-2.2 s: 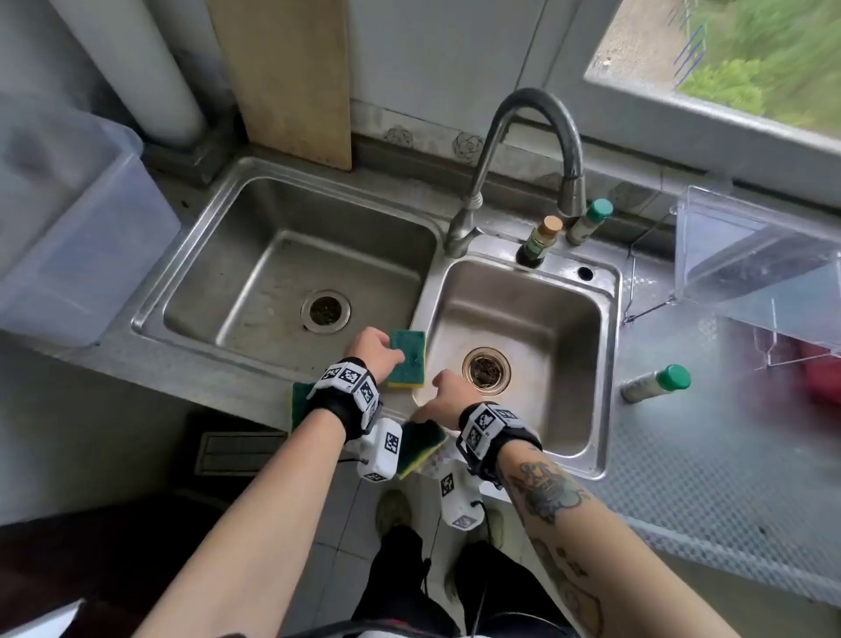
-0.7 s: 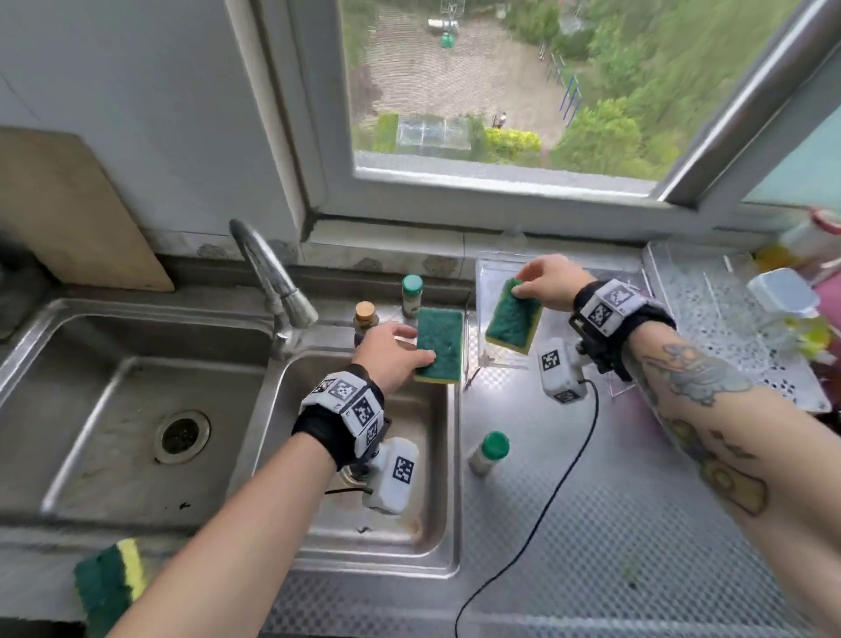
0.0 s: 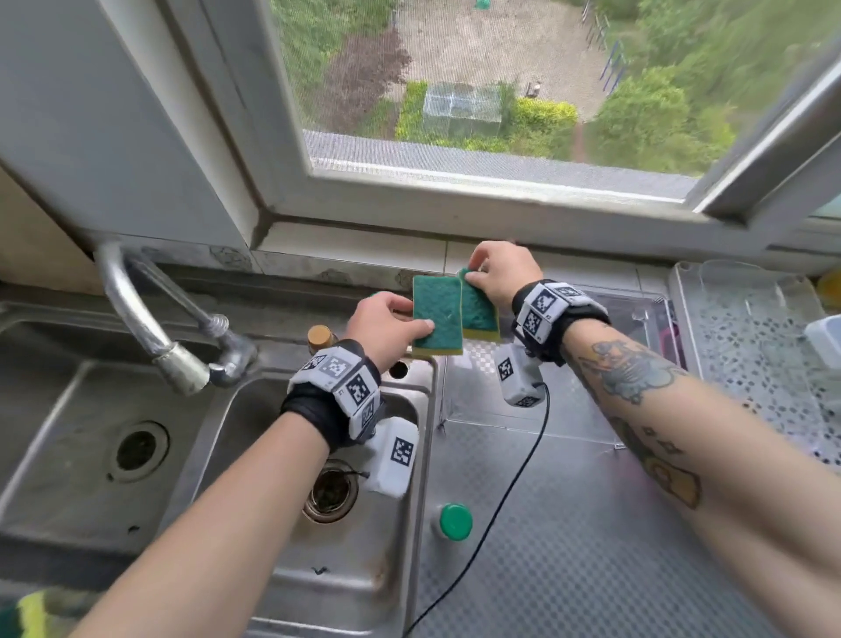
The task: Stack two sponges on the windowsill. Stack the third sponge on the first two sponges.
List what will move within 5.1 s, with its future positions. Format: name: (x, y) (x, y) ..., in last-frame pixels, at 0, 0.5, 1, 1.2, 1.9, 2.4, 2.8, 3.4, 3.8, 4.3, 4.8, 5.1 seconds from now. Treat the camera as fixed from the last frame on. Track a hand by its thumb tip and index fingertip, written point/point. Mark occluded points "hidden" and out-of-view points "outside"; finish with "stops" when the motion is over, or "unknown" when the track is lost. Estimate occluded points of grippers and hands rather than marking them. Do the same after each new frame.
green and yellow sponge: (438, 314) (465, 280) (465, 293) (470, 295) (475, 297) (483, 290) (481, 292) (469, 312) stops
green and yellow sponge: (480, 309) (474, 329) stops
worn green and yellow sponge: (22, 618) (22, 618) (22, 618) (22, 618) (22, 618) (22, 618) (22, 618) (22, 618) (22, 618) (39, 613) (166, 534) (310, 460)
left hand: (434, 323)/(416, 307) (456, 283)/(441, 274) (456, 294)/(443, 287) (460, 297)/(446, 287) (467, 301)/(456, 291) (483, 294)/(468, 290) (474, 282)/(456, 293) (303, 434)/(301, 437) (75, 576)/(81, 556) outside/(1, 620) (130, 591)/(123, 513) (266, 522)/(240, 449)
right hand: (465, 274)/(468, 271) (495, 286)/(509, 287) (507, 290)/(509, 301) (490, 322)/(500, 321) (493, 350)/(497, 309) (479, 342)/(493, 303) (484, 351)/(506, 301) (392, 423)/(417, 382) (169, 556)/(204, 509) (94, 598)/(130, 552) (105, 572)/(145, 566) (286, 469)/(298, 464)

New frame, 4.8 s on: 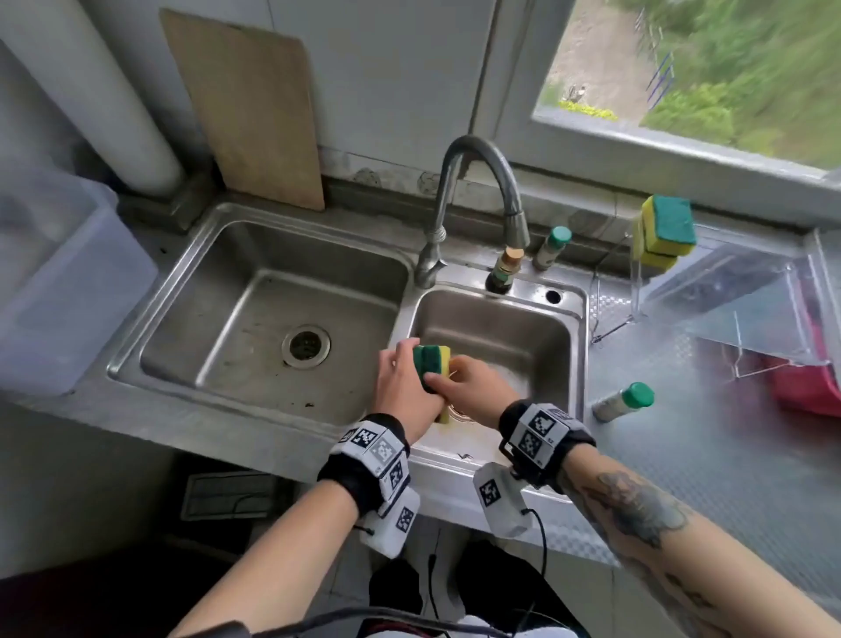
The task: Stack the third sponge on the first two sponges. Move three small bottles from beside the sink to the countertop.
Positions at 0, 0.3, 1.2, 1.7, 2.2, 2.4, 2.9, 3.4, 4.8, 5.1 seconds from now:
worn green and yellow sponge: (432, 370) (561, 324) (684, 207) stops
small brown-capped bottle: (506, 268) (506, 268) (506, 268) (506, 268) (506, 268) (516, 262) (522, 277) (528, 292) (752, 384) (751, 384)
small green-capped bottle: (623, 401) (623, 401) (623, 401) (623, 401) (623, 401) (623, 401) (623, 401) (627, 400) (781, 390) (787, 389)
left hand: (436, 392)/(419, 344) (552, 350)/(517, 305) (579, 331)/(558, 309) (580, 325)/(561, 304) (563, 290)/(545, 264) (546, 276)/(531, 235) (522, 272)/(522, 256) (546, 298)/(539, 278) (763, 391)/(758, 373) (760, 396)/(755, 367)
right hand: (423, 375)/(434, 383) (560, 319)/(557, 323) (697, 201)/(693, 217) (694, 206)/(686, 227) (710, 205)/(715, 213) (709, 233)/(723, 233) (663, 346)/(672, 345) (628, 400)/(635, 382) (776, 389)/(797, 385) (788, 398)/(811, 381)

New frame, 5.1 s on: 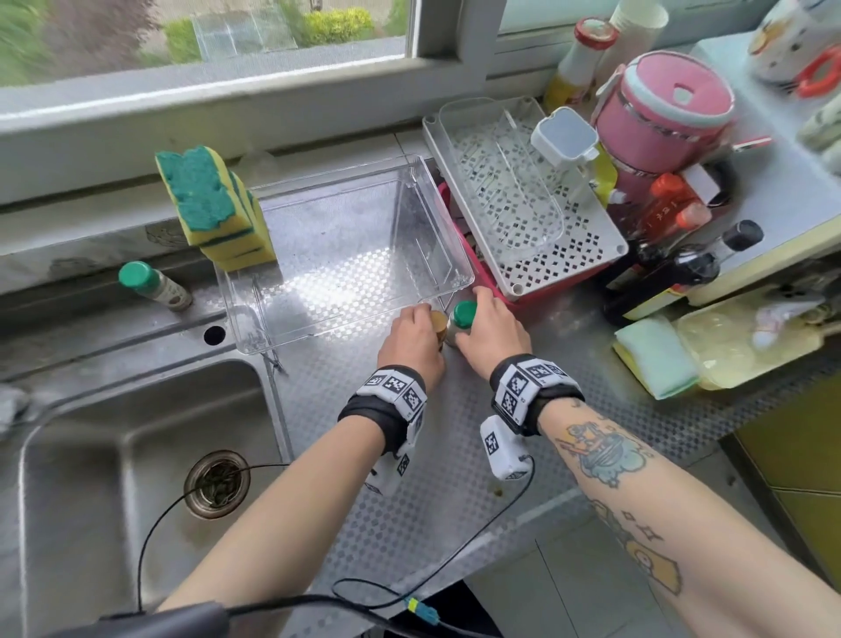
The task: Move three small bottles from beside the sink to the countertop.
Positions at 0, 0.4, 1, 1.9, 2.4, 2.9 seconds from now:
small green-capped bottle: (154, 284) (154, 284) (154, 284) (165, 369) (341, 389) (408, 340)
left hand: (437, 343)/(427, 310) (401, 366)/(396, 338) (185, 355)/(180, 365) (176, 382)/(157, 364) (343, 406)/(336, 383) (406, 353)/(398, 330)
right hand: (459, 332)/(474, 298) (464, 341)/(480, 307) (308, 392)/(315, 383) (318, 410)/(324, 401) (374, 399)/(379, 389) (447, 368)/(474, 348)

